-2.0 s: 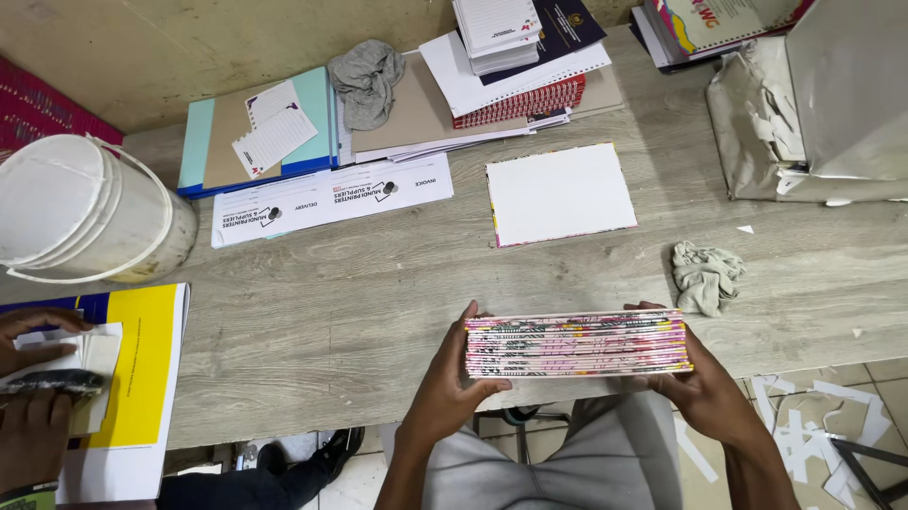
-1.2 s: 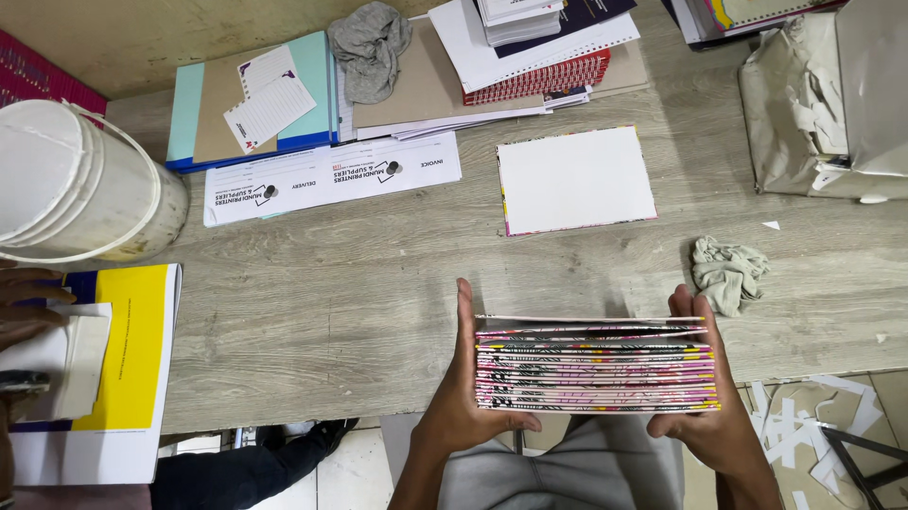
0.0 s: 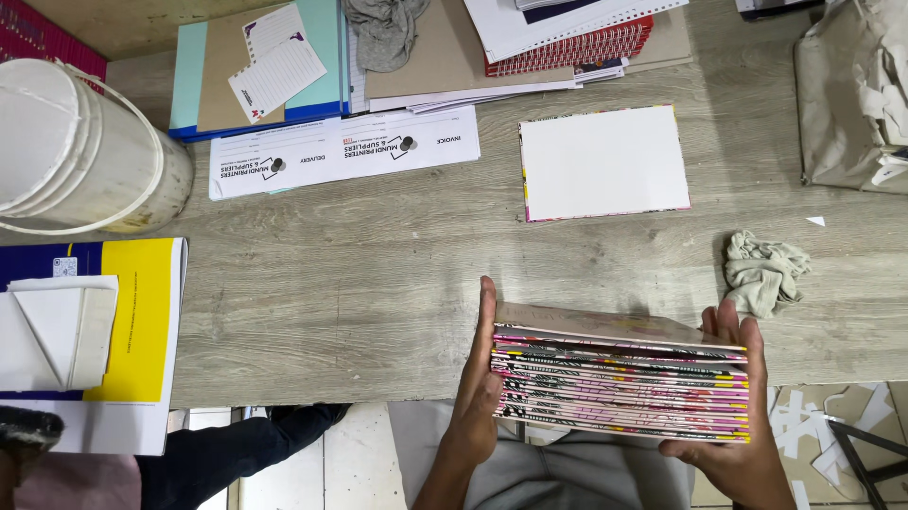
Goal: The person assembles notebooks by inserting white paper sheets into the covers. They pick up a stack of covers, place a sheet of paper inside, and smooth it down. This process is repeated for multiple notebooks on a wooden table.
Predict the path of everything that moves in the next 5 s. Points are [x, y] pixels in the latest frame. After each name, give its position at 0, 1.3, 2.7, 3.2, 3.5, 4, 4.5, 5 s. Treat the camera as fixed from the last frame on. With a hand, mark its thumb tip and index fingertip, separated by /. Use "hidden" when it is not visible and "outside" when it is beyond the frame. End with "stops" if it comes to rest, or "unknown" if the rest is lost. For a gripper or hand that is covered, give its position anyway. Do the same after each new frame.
stack of pink patterned notebook covers: [620, 375] [619, 379] [621, 377] [619, 377] [619, 373] [616, 356] stops
left hand: [494, 384]/[491, 297] [501, 368]/[498, 288] [511, 366]/[494, 290] [505, 350]/[508, 304] [503, 340]/[510, 312] [497, 324]/[516, 294] [540, 378]/[518, 322] [540, 385]/[489, 293]
right hand: [677, 460]/[751, 328] [672, 466]/[742, 338] [671, 469]/[732, 339] [668, 468]/[725, 342] [667, 447]/[725, 335] [668, 417]/[720, 318] [663, 412]/[708, 340] [663, 415]/[724, 319]

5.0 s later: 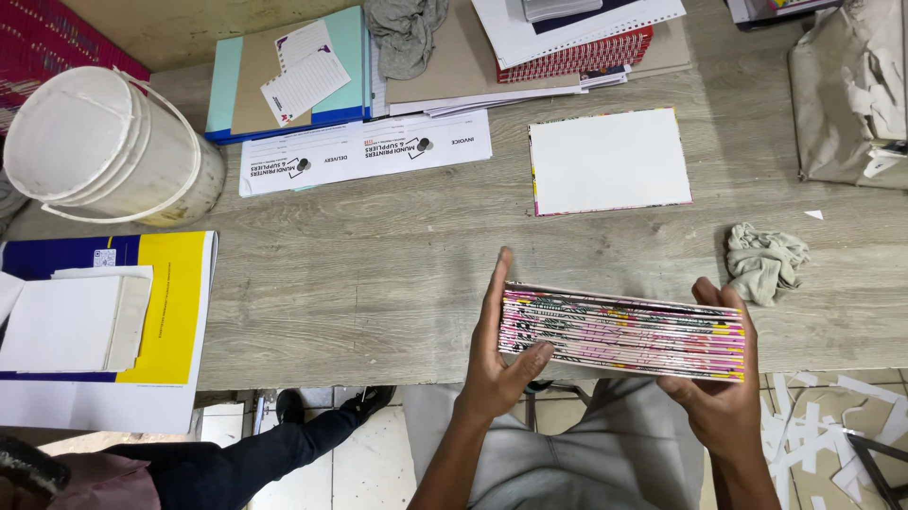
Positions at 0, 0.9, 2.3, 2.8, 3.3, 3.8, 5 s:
stack of pink patterned notebook covers: [621, 333] [621, 331] [615, 316] [620, 323] [620, 323] [598, 308] [607, 316]
white paper sheet: hidden hidden hidden hidden hidden [410, 339] [489, 417]
left hand: [552, 349]/[504, 268] [521, 294]/[539, 278] [481, 300]/[514, 246] [509, 320]/[524, 299] [561, 359]/[523, 283] [546, 260]/[495, 238] [455, 401]/[457, 396]
right hand: [669, 387]/[727, 299] [669, 390]/[719, 307] [670, 377]/[717, 305] [670, 380]/[715, 308] [670, 368]/[714, 307] [642, 246]/[681, 283] [581, 398]/[573, 381]

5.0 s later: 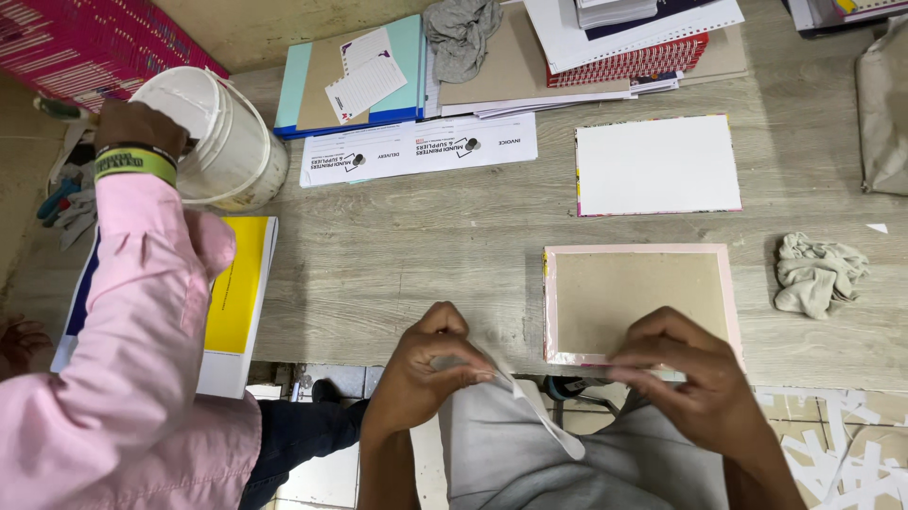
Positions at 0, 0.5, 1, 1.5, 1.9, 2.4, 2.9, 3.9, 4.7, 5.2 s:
pink-edged cardboard cover: [638, 305] [638, 305] [638, 305] [638, 305] [638, 305] [638, 305] [670, 259] [702, 292] [698, 298] [694, 291]
white paper sheet: [525, 398] [577, 434] [585, 398] [606, 345] [629, 341] [626, 314] [624, 311] [637, 329] stops
left hand: [494, 379]/[496, 375] [557, 402]/[561, 403] [532, 370]/[527, 363] [507, 320]/[496, 327] [542, 284]/[527, 296] [550, 267]/[544, 261] [572, 279]/[537, 253] [558, 294]/[550, 275] [552, 299]/[547, 284] [563, 298]/[554, 278]
right hand: [616, 387]/[609, 369] [593, 441]/[566, 430] [632, 388]/[633, 386] [729, 353]/[735, 359] [741, 308]/[761, 318] [716, 279]/[721, 275] [714, 288]/[733, 266] [749, 294]/[757, 304] [750, 297]/[748, 303] [752, 289]/[757, 280]

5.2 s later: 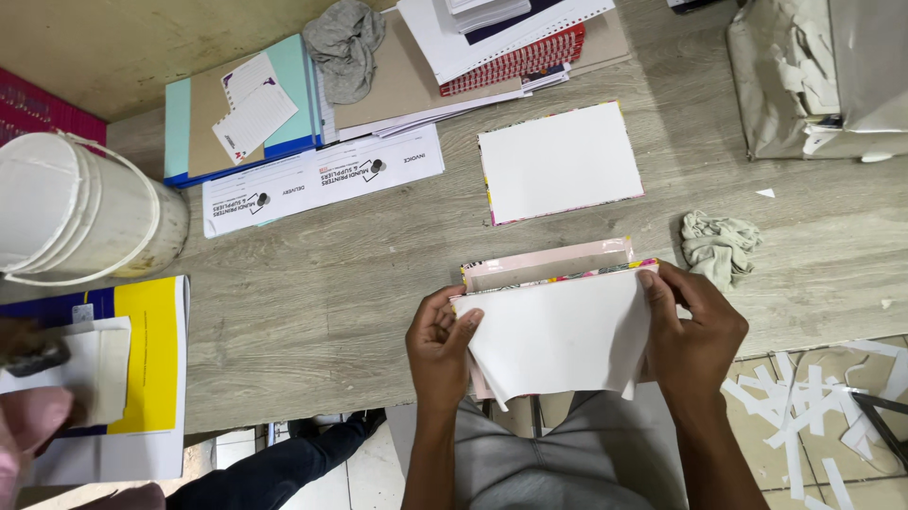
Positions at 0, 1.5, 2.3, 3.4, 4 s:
pink-edged cardboard cover: [558, 330] [561, 343] [564, 345] [554, 288] [564, 310]
white paper sheet: [553, 336] [558, 349] [561, 355] [554, 287] [564, 310]
left hand: [479, 319]/[467, 299] [457, 314]/[458, 338] [461, 320]/[462, 345] [482, 350]/[480, 317] [493, 374]/[496, 337]
right hand: [650, 282]/[653, 272] [667, 298]/[659, 312] [673, 298]/[651, 322] [635, 343]/[631, 337] [656, 364]/[647, 355]

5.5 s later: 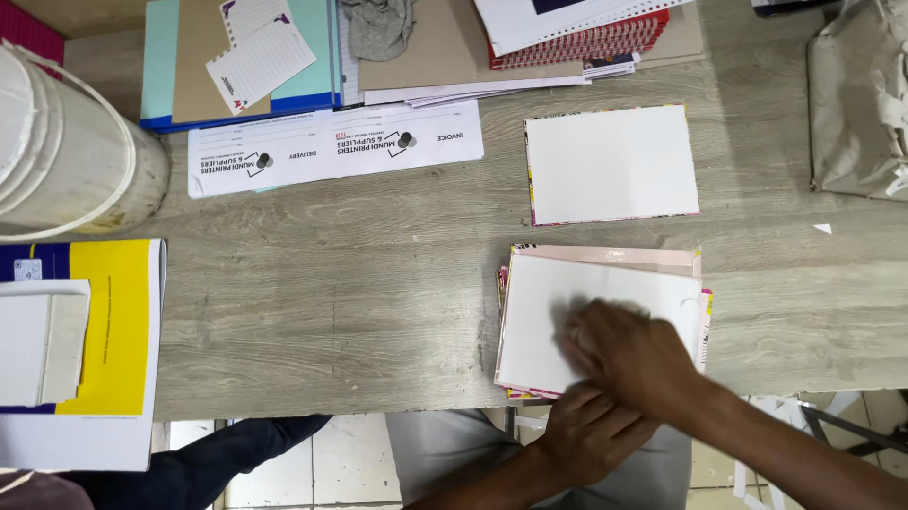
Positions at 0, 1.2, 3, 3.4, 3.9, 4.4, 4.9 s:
crumpled pale grey-green cloth: [603, 317] [541, 318] hidden [564, 383] [707, 301] [608, 331] hidden
left hand: [653, 425]/[650, 431] [644, 421]/[641, 431] [658, 417]/[659, 414] [621, 437]/[636, 391] [544, 304]/[564, 262] [528, 319]/[558, 256] [572, 325]/[566, 266]
right hand: [571, 353]/[583, 342] [508, 319]/[526, 325] [517, 294]/[537, 304] [578, 388]/[585, 374] [636, 306]/[648, 326] [562, 348]/[581, 356] [655, 249]/[665, 281]

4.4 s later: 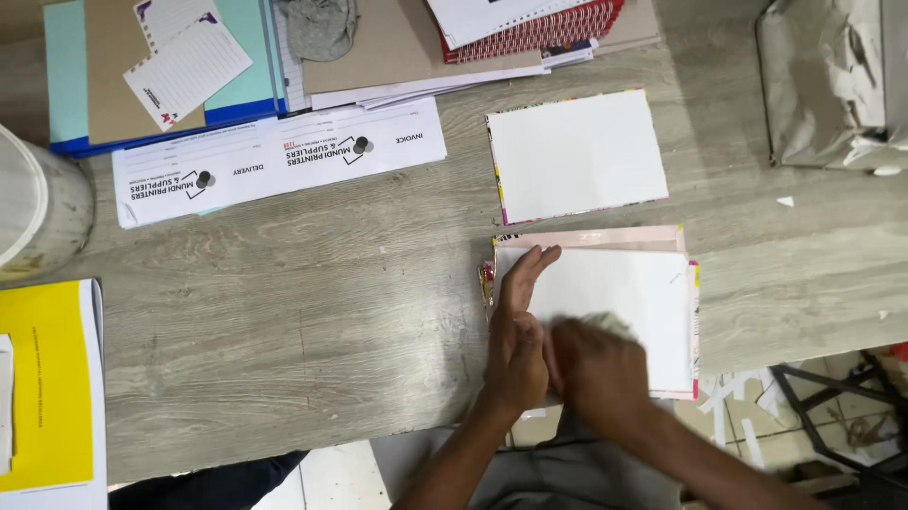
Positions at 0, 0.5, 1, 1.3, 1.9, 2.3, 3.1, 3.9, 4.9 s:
crumpled pale grey-green cloth: [599, 330] hidden hidden hidden hidden hidden [588, 334] [620, 254] [609, 273]
left hand: [519, 333]/[541, 258] [564, 333]/[549, 267] [604, 314]/[584, 273] [612, 314]/[584, 271] [594, 309]/[584, 272] [592, 306]/[586, 271] [465, 285]/[500, 247] [446, 282]/[509, 262] [669, 450]/[628, 440]
right hand: [550, 349]/[570, 354] [635, 238]/[647, 268] [678, 254]/[683, 287] [667, 332]/[675, 366] [679, 251]/[682, 286] [685, 238]/[690, 272] [541, 354]/[550, 349] [562, 272]/[576, 274] [609, 310]/[577, 277]

